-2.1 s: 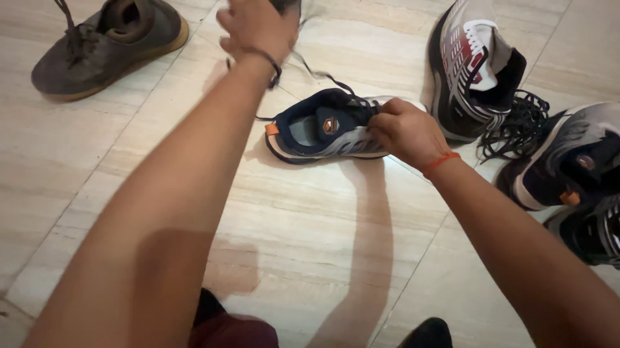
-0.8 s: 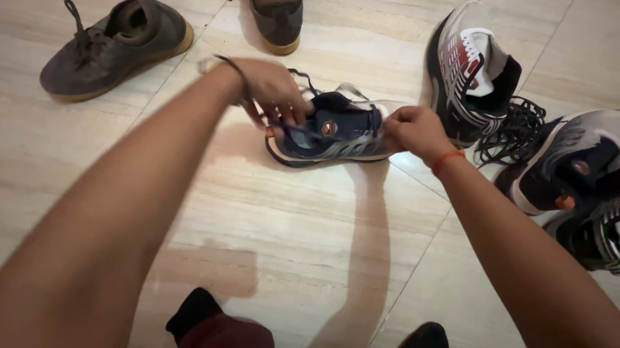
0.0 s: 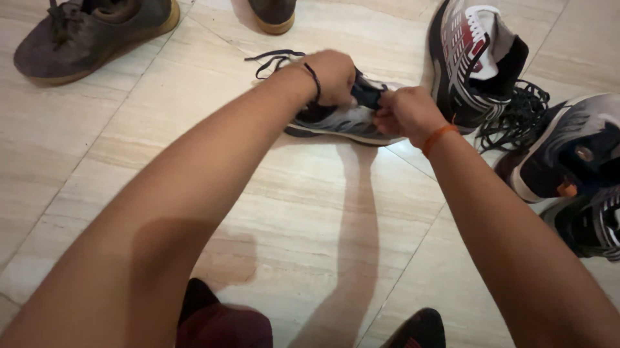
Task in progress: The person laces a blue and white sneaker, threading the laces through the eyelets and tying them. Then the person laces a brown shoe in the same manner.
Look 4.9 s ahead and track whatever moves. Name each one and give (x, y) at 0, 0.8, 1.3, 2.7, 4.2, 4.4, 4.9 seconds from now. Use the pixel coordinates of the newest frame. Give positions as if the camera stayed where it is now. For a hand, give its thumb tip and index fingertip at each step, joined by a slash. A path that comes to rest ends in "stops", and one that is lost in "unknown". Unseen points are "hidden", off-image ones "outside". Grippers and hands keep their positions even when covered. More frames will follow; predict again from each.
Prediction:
blue and white sneaker: (341, 116) (342, 98) (346, 83) (346, 90) (341, 81) (335, 87) (313, 63)
dark navy shoelace: (281, 62) (317, 71) (378, 70) (399, 79) (414, 71) (372, 63) (374, 33)
left hand: (345, 102)/(342, 93) (362, 124)/(358, 118) (350, 79)/(356, 68) (347, 72)/(360, 64) (341, 69)/(352, 61) (350, 77)/(356, 69) (323, 56)/(327, 49)
right hand: (382, 101)/(381, 107) (382, 121)/(379, 117) (394, 92)/(398, 77) (413, 77)/(417, 76) (486, 67)/(487, 42) (372, 88)/(379, 72) (413, 53)/(404, 51)

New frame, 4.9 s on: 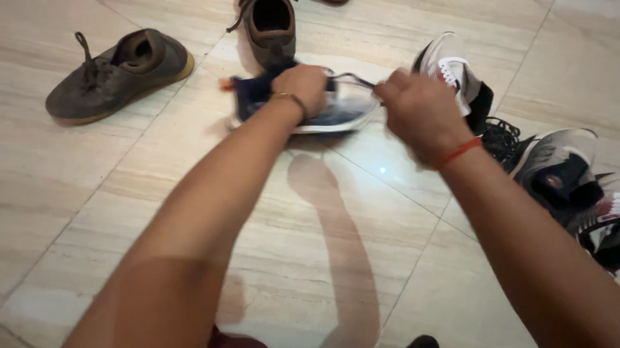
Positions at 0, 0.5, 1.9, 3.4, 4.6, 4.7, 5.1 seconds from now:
blue and white sneaker: (308, 104) (332, 126) (337, 144) (348, 153) (337, 150) (336, 147) (334, 152)
dark navy shoelace: (358, 81) (355, 128) (320, 102) (376, 125) (397, 113) (411, 110) (357, 123)
left hand: (316, 99)/(320, 93) (330, 133)/(332, 134) (347, 143)/(347, 144) (340, 131)/(339, 133) (322, 132)/(322, 132) (321, 129)/(320, 130) (339, 127)/(335, 130)
right hand: (392, 97)/(385, 95) (376, 130)/(377, 111) (366, 154)/(362, 151) (393, 129)/(390, 119) (475, 100)/(483, 95) (488, 102)/(496, 95) (360, 128)/(361, 128)

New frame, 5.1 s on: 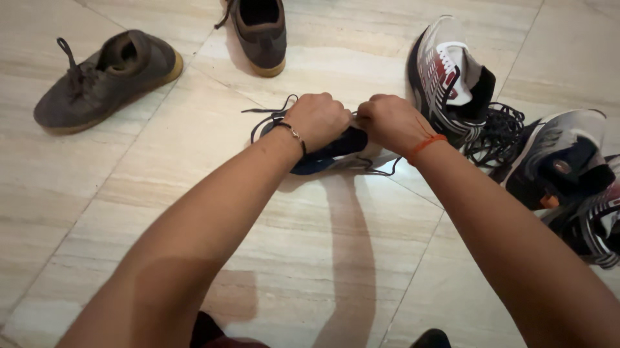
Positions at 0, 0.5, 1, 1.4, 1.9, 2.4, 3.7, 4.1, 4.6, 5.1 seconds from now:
blue and white sneaker: (334, 147) (364, 125) (355, 134) (366, 138) (336, 128) (339, 123) (335, 132) (336, 124) (315, 130) (323, 129)
dark navy shoelace: (356, 116) (411, 91) (387, 96) (497, 67) (374, 146) (365, 129) (379, 121) (384, 109) (402, 115) (391, 111)
left hand: (338, 121)/(334, 124) (346, 109)/(352, 107) (367, 112)/(367, 110) (362, 117)/(359, 118) (325, 101)/(329, 96) (354, 129)/(342, 123) (335, 132)/(334, 130) (347, 126)/(344, 118) (323, 128)/(320, 123) (327, 131)/(322, 124)
right hand: (360, 122)/(362, 121) (456, 88)/(458, 78) (396, 108)/(393, 104) (498, 65)/(499, 68) (368, 132)/(378, 113) (375, 123)/(370, 122) (391, 129)/(380, 102) (382, 122)/(380, 119) (442, 100)/(438, 79) (407, 108)/(407, 106)

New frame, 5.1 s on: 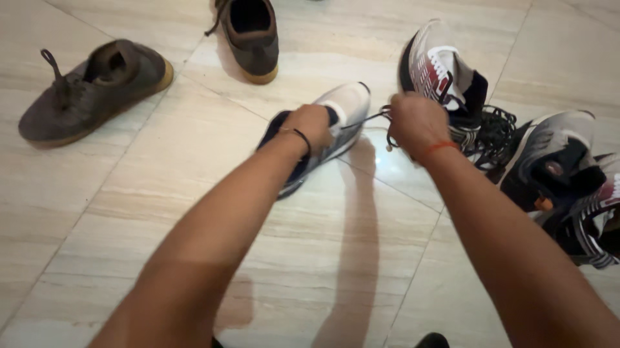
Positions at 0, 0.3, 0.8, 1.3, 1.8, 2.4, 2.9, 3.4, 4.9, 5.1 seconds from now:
blue and white sneaker: (318, 137) (302, 133) (283, 143) (283, 143) (283, 143) (283, 143) (283, 143) (283, 143) (313, 148) (333, 135)
dark navy shoelace: (386, 118) (412, 129) (399, 133) (454, 115) (448, 93) (525, 74) (604, 79) (484, 131) (507, 132) (507, 132)
left hand: (322, 140)/(317, 132) (328, 125)/(319, 118) (368, 109)/(361, 103) (399, 107)/(393, 104) (447, 134)/(440, 120) (502, 95)/(513, 83) (492, 93)/(496, 83) (447, 101)/(451, 88) (300, 143)/(301, 122) (317, 127)/(321, 118)
right hand: (401, 115)/(401, 113) (474, 94)/(479, 96) (406, 135)/(412, 127) (454, 121)/(463, 117) (458, 69)/(452, 82) (508, 94)/(506, 95) (572, 92)/(568, 95) (480, 126)/(480, 111) (323, 149)/(352, 124) (326, 155)/(345, 106)

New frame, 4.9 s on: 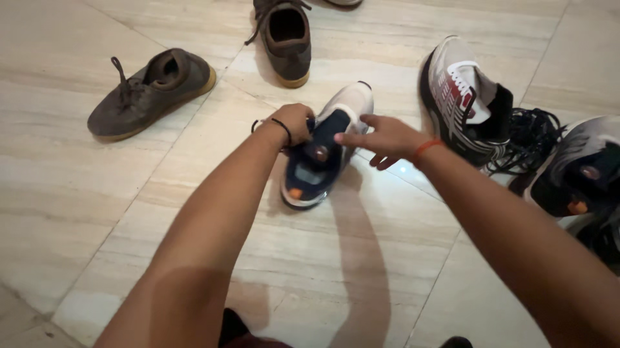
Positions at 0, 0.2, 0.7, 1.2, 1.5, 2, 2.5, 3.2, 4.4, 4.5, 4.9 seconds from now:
blue and white sneaker: (326, 145) (346, 131) (386, 90) stops
brown shoe: (285, 37) (285, 37) (268, 18) (264, 33) (286, 85) (301, 126) (300, 130) (335, 125) (335, 123) (334, 124) (344, 126)
brown shoelace: (274, 7) (274, 7) (274, 7) (274, 7) (274, 7) (274, 7) (301, 113) (344, 102) (329, 102) (327, 99) (283, 82)
left hand: (314, 141)/(314, 123) (329, 126)/(333, 119) (290, 75)/(284, 37) (293, 75)/(287, 68) (313, 127)/(304, 128) (299, 122)/(287, 119) (284, 107)/(287, 105) (354, 85)/(356, 89) (306, 89)/(306, 90) (303, 85)/(303, 87) (194, 47)/(197, 49)
right hand: (337, 142)/(363, 121) (340, 150)/(357, 104) (396, 67)/(393, 61) (349, 71)/(351, 69) (321, 92)/(330, 78) (336, 141)/(338, 142) (322, 142)/(327, 124) (354, 108)/(358, 110) (363, 138)/(365, 122) (362, 139)/(366, 127) (374, 139)/(378, 129)

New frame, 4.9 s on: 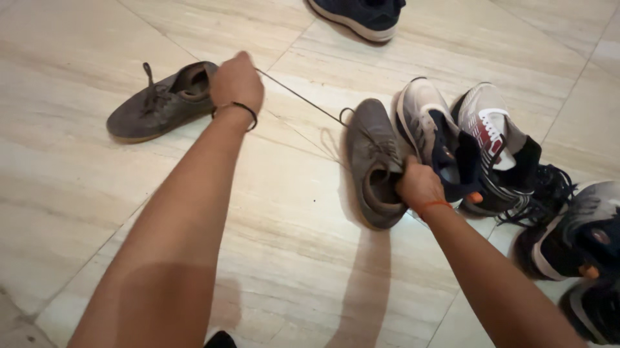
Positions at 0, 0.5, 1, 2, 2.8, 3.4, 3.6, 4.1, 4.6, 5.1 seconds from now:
brown shoe: (376, 162) (380, 165) (376, 167) (375, 163) (370, 171) (371, 171) (372, 176) (371, 165) stops
brown shoelace: (325, 112) (318, 116) (389, 97) (386, 150) (405, 131) (387, 144) (387, 146) (383, 152) (377, 148) (381, 152)
left hand: (249, 69)/(251, 70) (235, 72)/(235, 73) (391, 63)/(398, 70) (364, 171)/(363, 172) (369, 170)/(366, 159) (373, 159)/(372, 154) (375, 158)/(374, 157) (366, 146)/(360, 129) (336, 89)/(318, 94) (305, 127)/(291, 116)
right hand: (404, 179)/(409, 170) (406, 180)/(412, 170) (365, 150)/(383, 119) (414, 114)/(411, 143) (416, 135)/(410, 130) (386, 156)/(387, 154) (390, 167)/(393, 143) (407, 161)/(411, 134) (454, 126)/(459, 113) (558, 99)/(558, 104)

